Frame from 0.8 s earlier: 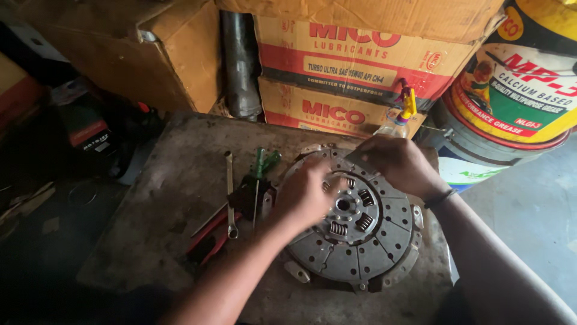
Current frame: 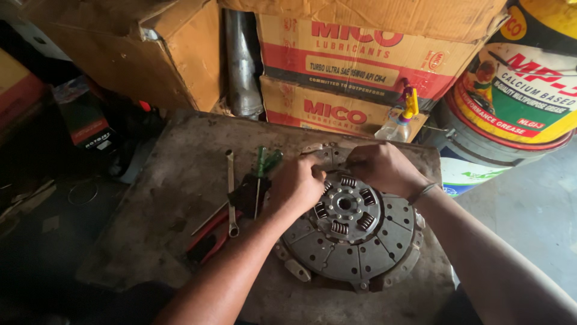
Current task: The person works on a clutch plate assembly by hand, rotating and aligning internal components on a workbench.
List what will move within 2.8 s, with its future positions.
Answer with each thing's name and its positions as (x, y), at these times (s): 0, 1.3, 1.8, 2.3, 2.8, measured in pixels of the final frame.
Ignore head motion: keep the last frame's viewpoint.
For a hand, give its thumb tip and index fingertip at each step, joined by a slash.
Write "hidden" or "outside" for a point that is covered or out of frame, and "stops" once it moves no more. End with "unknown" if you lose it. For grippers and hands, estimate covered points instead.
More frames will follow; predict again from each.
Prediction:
left hand: (323, 172)/(320, 162) (316, 189)/(320, 170) (310, 189)/(319, 166) stops
right hand: (353, 171)/(350, 165) (346, 173)/(353, 170) (344, 175)/(355, 172) stops

